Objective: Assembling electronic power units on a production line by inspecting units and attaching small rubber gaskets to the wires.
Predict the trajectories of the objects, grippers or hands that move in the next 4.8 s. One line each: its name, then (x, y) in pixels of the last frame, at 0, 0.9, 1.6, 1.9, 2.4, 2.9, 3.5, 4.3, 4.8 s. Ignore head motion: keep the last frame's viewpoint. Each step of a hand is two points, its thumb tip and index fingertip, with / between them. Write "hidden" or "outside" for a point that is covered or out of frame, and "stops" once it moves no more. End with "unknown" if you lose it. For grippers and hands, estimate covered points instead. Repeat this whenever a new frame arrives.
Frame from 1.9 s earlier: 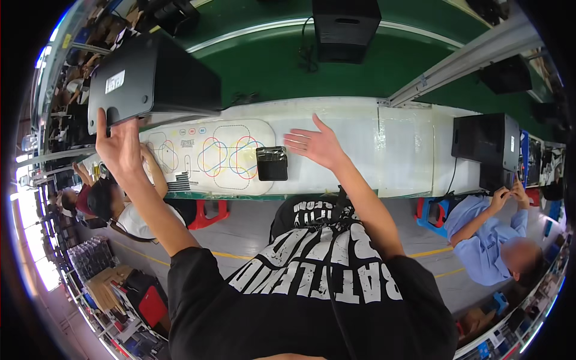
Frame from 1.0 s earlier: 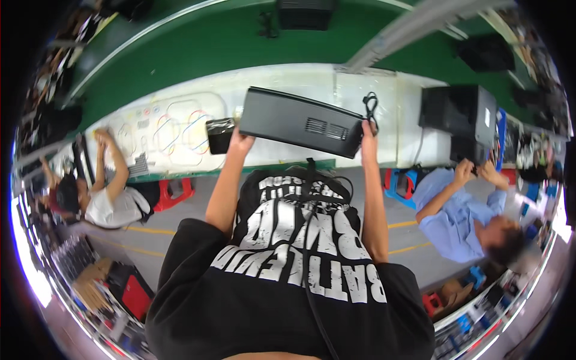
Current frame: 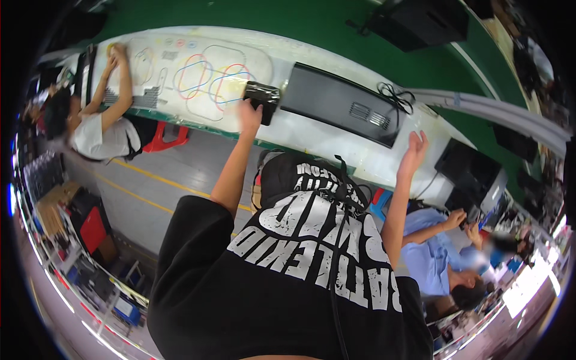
small black rubber gasket: hidden hidden hidden hidden (289, 115) (354, 158) (373, 165) (387, 143) hidden
left hand: (258, 106)/(252, 101) (257, 105)/(255, 103) (259, 105)/(255, 104) (258, 105)/(255, 103) (281, 118)/(283, 109) (342, 161)/(347, 149) (361, 169)/(368, 159) (344, 150)/(345, 144) (339, 140)/(341, 135)
right hand: (414, 134)/(420, 130) (404, 164)/(412, 161) (400, 166)/(409, 163) (399, 165)/(407, 161) (366, 163)/(372, 154) (357, 169)/(376, 167) (374, 176)/(388, 179) (389, 142)/(395, 144) (385, 146)/(386, 145)

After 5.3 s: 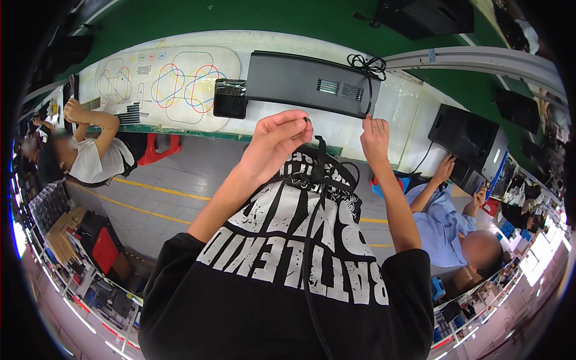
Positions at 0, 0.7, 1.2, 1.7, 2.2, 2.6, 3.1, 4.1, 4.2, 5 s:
small black rubber gasket: (305, 119) (324, 157) (326, 161) (335, 163) hidden hidden hidden hidden hidden hidden
left hand: (299, 125)/(307, 120) (323, 164)/(326, 155) (323, 166)/(321, 160) (333, 168)/(332, 167) (285, 118)/(292, 128) (254, 111)/(263, 118) (238, 111)/(235, 110) (236, 102)/(237, 101) (238, 102)/(240, 100) (285, 152)/(291, 149)
right hand: (368, 123)/(367, 122) (368, 120)/(367, 126) (348, 162)/(357, 164) (342, 167)/(350, 172) (363, 118)/(364, 118) (365, 117)/(365, 116) (366, 124)/(365, 120) (366, 122)/(363, 122) (366, 122)/(363, 122) (305, 153)/(305, 159)

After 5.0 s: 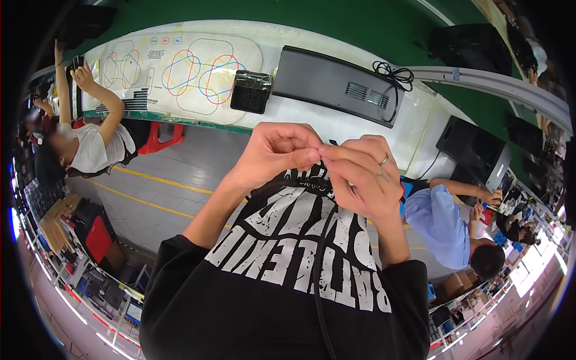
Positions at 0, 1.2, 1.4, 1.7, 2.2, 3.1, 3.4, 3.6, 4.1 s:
black power unit with cord: (338, 85) (338, 85) (338, 85) (338, 85) (338, 85) (339, 104) stops
left hand: (314, 153)/(318, 150) (273, 107)/(282, 116) (264, 108)/(272, 116) (258, 97)/(267, 101) (269, 84)/(271, 76) (278, 85)/(272, 84) (255, 89)/(254, 87) (253, 97)/(244, 90) (246, 94)/(246, 91)
right hand: (334, 156)/(338, 162) (350, 107)/(350, 99) (353, 105)/(356, 93) (352, 103)/(355, 91) (399, 115)/(394, 110) (388, 127)/(390, 122) (391, 136)/(391, 130) (391, 153)/(392, 148) (392, 156)/(394, 152)

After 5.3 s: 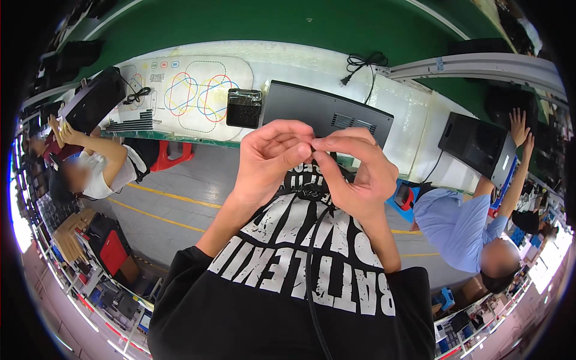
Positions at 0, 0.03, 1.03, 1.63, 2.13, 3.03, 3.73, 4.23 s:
small black rubber gasket: hidden hidden hidden hidden (328, 122) (337, 140) hidden hidden
left hand: (303, 150)/(308, 126) (306, 150)/(311, 127) (332, 135)/(335, 130) (321, 133)/(324, 130) (320, 122)/(327, 116) (330, 136)/(337, 128) (282, 125)/(289, 125) (257, 115)/(263, 113)
right hand: (321, 150)/(332, 139) (323, 151)/(335, 141) (392, 129)/(396, 129) (391, 122)/(394, 117) (390, 120)/(396, 113) (347, 145)/(346, 145) (347, 108)/(347, 105) (346, 103)/(347, 95)

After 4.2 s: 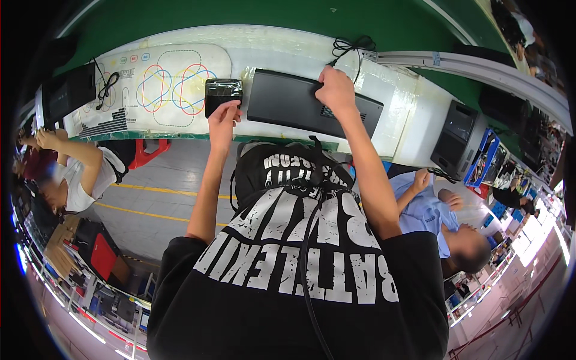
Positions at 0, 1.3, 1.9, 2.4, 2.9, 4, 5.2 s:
black power unit with cord: (313, 103) (324, 55) outside outside outside stops
black power unit with cord: (68, 94) (68, 94) (68, 94) (68, 94) (68, 94) (68, 94) (53, 77)
left hand: (235, 105)/(241, 103) (205, 20)/(228, 32) (216, 150)/(221, 148) (228, 165)/(229, 166) (243, 199)/(242, 193) (237, 201)/(238, 202) unknown
right hand: (327, 88)/(328, 80) (402, 32)/(372, 25) outside outside (339, 148)/(340, 145) (353, 129)/(353, 127) (300, 100)/(293, 100)

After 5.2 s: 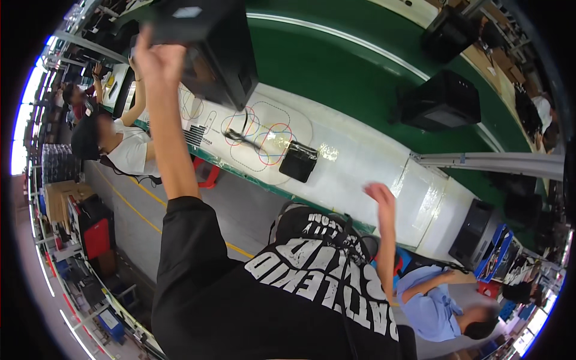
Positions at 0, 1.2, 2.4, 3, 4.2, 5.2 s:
black power unit with cord: (209, 49) (383, 181) (358, 179) (374, 171) stops
left hand: (149, 27)/(164, 17) (331, 149)/(339, 145) (304, 162)/(312, 162) (325, 151)/(323, 150) (291, 159)/(292, 155) (385, 209)/(389, 198)
right hand: (375, 187)/(369, 186) (426, 197)/(420, 195) (413, 138)/(410, 141) (417, 184)/(410, 182) (396, 244)/(400, 242) (394, 214)/(411, 213)

